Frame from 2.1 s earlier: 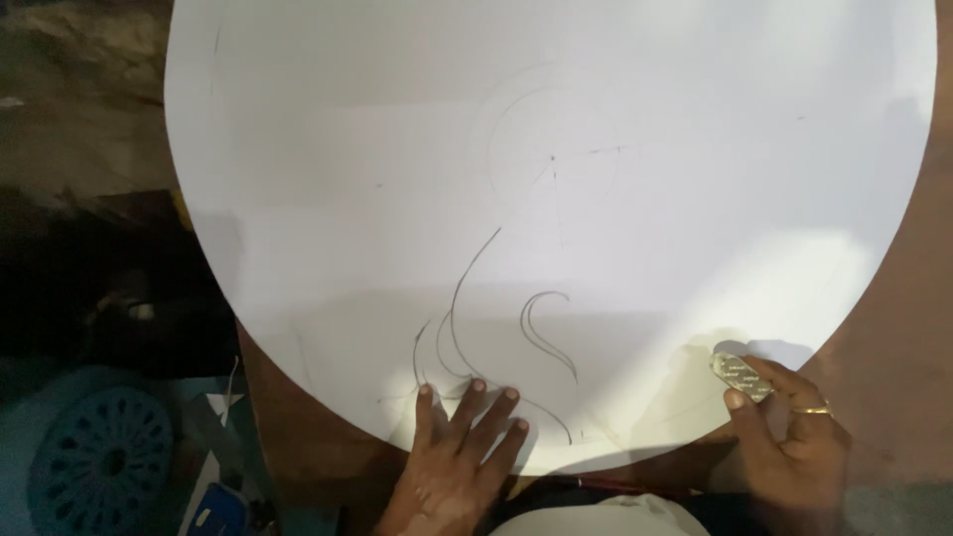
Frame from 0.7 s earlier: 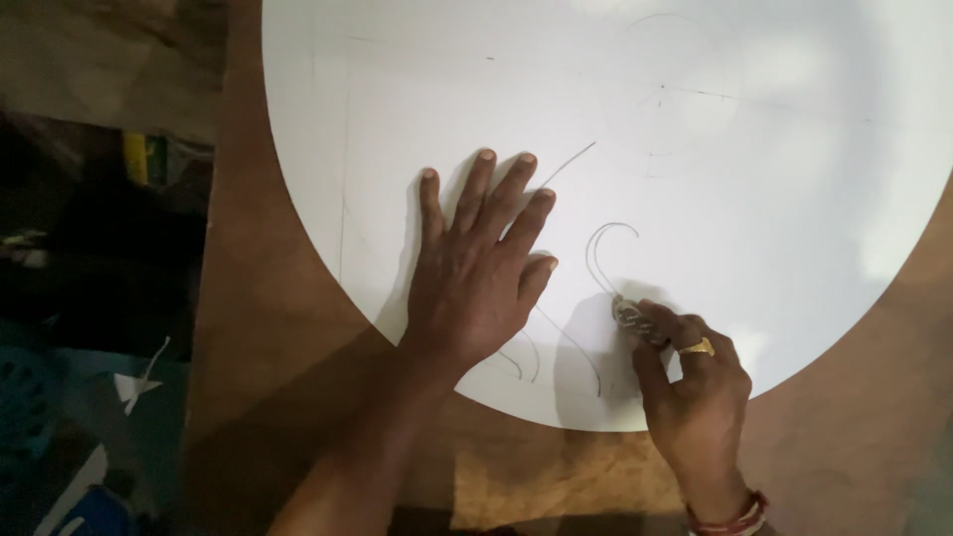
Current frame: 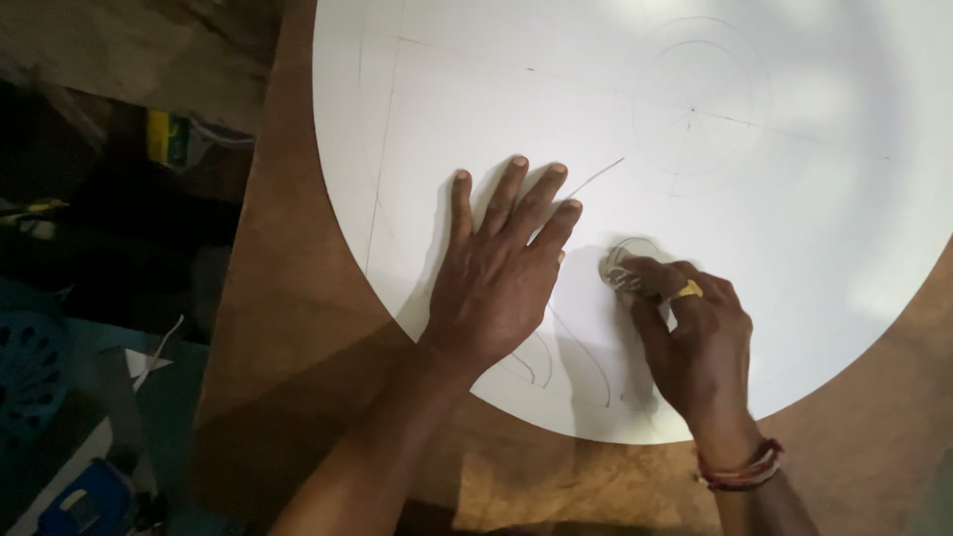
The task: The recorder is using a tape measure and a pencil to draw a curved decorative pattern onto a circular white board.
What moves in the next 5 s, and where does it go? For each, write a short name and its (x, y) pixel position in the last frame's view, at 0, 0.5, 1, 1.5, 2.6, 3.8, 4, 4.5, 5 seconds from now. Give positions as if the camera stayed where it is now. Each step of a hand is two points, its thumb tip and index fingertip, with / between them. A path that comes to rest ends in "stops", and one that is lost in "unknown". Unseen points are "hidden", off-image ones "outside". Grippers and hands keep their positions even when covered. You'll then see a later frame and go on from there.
small eraser in patterned sleeve: (621, 274) (640, 314) (640, 298) (651, 335) (623, 273) (646, 245) (630, 260) (647, 243) (675, 238)
right hand: (637, 297)/(635, 262) (660, 336)/(654, 302) (660, 315)/(653, 286) (671, 365)/(666, 330) (633, 293)/(638, 260) (652, 256)/(656, 242) (643, 278)/(645, 278) (656, 260)/(665, 235) (677, 245)/(686, 229)

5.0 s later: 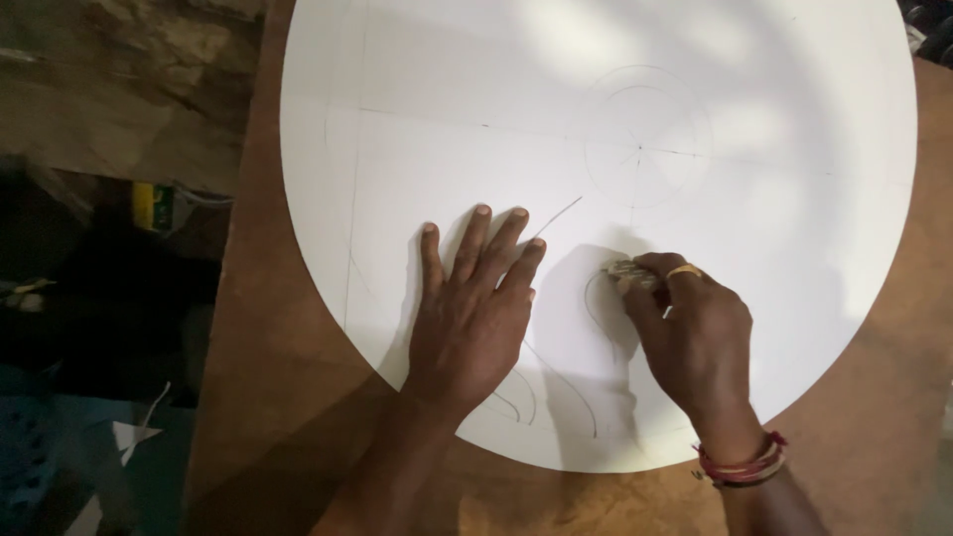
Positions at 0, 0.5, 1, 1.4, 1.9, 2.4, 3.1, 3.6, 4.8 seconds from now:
small eraser in patterned sleeve: (630, 274) (647, 267) (609, 279) (586, 316) (713, 359) (702, 384) (603, 356) (598, 345) (599, 292)
left hand: (529, 295)/(534, 249) (526, 295)/(531, 249) (529, 293)/(535, 247) (529, 292)/(534, 245) (540, 291)/(544, 235) (599, 464)/(621, 408) (514, 473)/(512, 364) (518, 472)/(512, 369) (526, 390)/(511, 306)
right hand: (632, 281)/(640, 265) (646, 275)/(647, 258) (617, 290)/(622, 267) (603, 333)/(600, 323) (707, 366)/(719, 343) (695, 397)/(708, 367) (616, 383)/(614, 347) (609, 376)/(609, 337) (594, 314)/(610, 282)

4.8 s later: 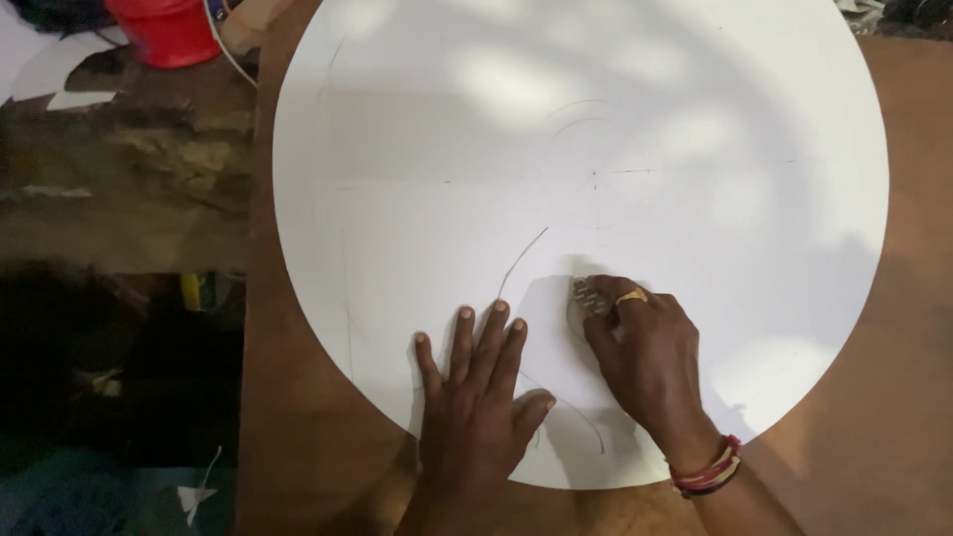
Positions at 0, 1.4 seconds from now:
small eraser in patterned sleeve: (590, 296) (694, 370)
left hand: (549, 401)/(516, 327) outside/(622, 511)
right hand: (591, 317)/(597, 285) (700, 381)/(705, 352)

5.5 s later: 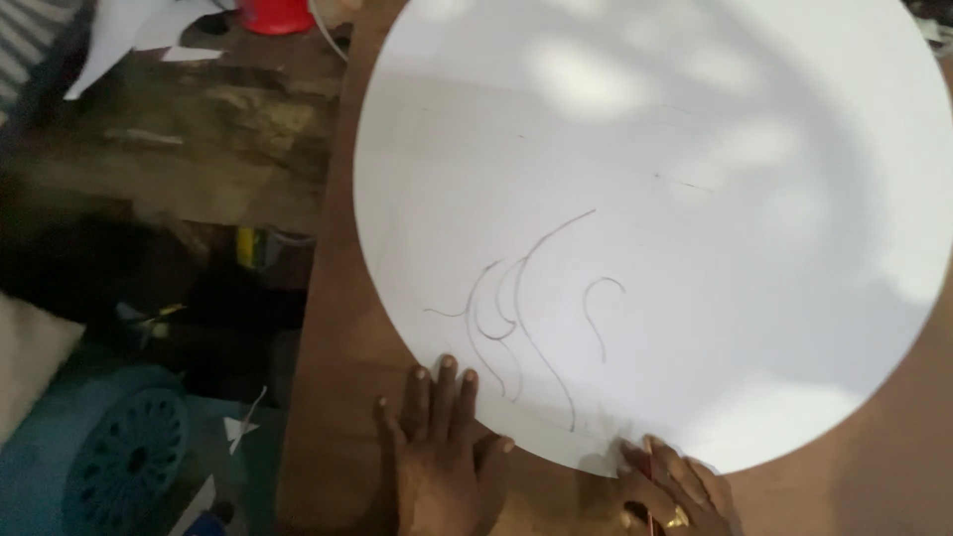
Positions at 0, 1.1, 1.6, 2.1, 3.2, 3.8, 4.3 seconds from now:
red pencil with black end: (651, 484) (652, 465) (677, 411) (605, 296) (597, 299) (595, 294) (611, 284)
right hand: (631, 520)/(634, 499) (638, 470)/(647, 446) (620, 386)/(601, 364) (572, 301)/(561, 292) (570, 302)/(563, 297) (570, 296)/(562, 288) (585, 280)/(576, 271)

